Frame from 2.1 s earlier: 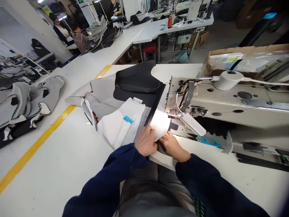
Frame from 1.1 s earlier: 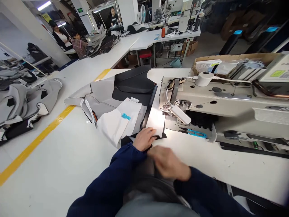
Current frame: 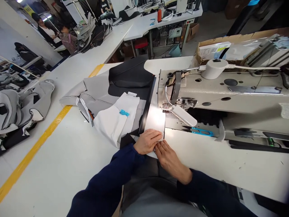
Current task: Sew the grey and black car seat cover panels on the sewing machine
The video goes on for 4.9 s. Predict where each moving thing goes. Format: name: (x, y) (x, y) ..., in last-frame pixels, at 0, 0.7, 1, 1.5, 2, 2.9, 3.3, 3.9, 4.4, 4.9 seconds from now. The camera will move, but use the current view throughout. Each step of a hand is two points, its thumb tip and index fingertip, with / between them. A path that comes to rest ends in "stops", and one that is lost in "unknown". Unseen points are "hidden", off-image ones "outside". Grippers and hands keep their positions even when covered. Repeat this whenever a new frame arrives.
grey and black car seat cover: (121, 102) (123, 95) (123, 91) (124, 88) (120, 90) (118, 91) (119, 91) stops
left hand: (158, 140)/(163, 136) (158, 131)/(163, 129) (159, 123)/(164, 122) (160, 118)/(164, 117) (158, 130)/(163, 126) (155, 124)/(160, 119) (155, 122)/(157, 121) (155, 123)/(157, 123) (155, 123)/(157, 122) (155, 113)/(160, 109)
right hand: (159, 150)/(154, 143) (153, 143)/(155, 135) (154, 135)/(155, 128) (162, 136)/(159, 131) (250, 150)/(242, 143) (246, 148)/(243, 144) (243, 144)/(245, 139) (244, 144)/(249, 141) (256, 146)/(261, 144) (250, 146)/(255, 140)

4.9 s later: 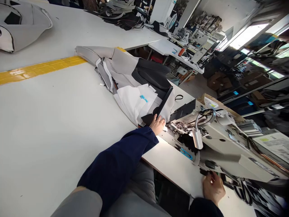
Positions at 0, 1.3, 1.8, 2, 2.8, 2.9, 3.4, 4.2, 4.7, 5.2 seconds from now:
grey and black car seat cover: (138, 87) (124, 79) stops
left hand: (163, 125)/(165, 123) (195, 121)/(190, 125) (195, 113)/(191, 120) unknown
right hand: (208, 174)/(210, 171) (203, 133)/(206, 132) (201, 129)/(205, 130) (202, 129)/(205, 130) (214, 140)/(210, 143) (211, 153)/(203, 155) (164, 156)/(154, 155) (160, 160)/(153, 154) (185, 154)/(183, 143) (181, 125)/(182, 126)

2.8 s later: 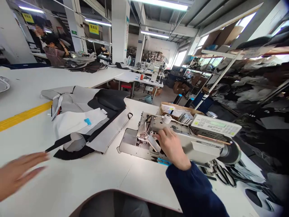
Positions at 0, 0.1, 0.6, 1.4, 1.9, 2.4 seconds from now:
left hand: (70, 143)/(78, 146) (92, 150)/(99, 147) (137, 135)/(141, 138) (147, 132)/(138, 141) (109, 143)/(115, 146) (124, 145)/(126, 145)
right hand: (158, 136)/(159, 140) (157, 148)/(156, 153) (125, 171)/(120, 175) (129, 179)/(126, 176) (144, 160)/(140, 150) (133, 134)/(136, 135)

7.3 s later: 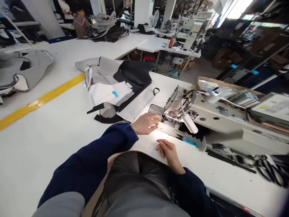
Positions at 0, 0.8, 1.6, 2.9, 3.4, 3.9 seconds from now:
blue thread snips: (189, 142) (180, 142) (162, 152) hidden hidden (177, 143)
left hand: (157, 127)/(157, 128) (158, 132)/(156, 136) (152, 133)/(151, 137) (160, 118)/(164, 131) unknown
right hand: (159, 141)/(156, 142) (182, 144)/(178, 137) (157, 149)/(159, 155) unknown

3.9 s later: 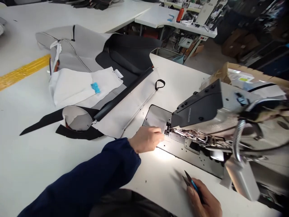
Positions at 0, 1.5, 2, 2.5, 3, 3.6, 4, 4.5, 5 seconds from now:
left hand: (161, 137)/(161, 142) (163, 124)/(167, 128) (162, 124)/(167, 127) (163, 125)/(168, 128) (163, 124)/(167, 127) (164, 125)/(168, 129) stops
right hand: (188, 187)/(189, 182) (186, 182)/(187, 177) stops

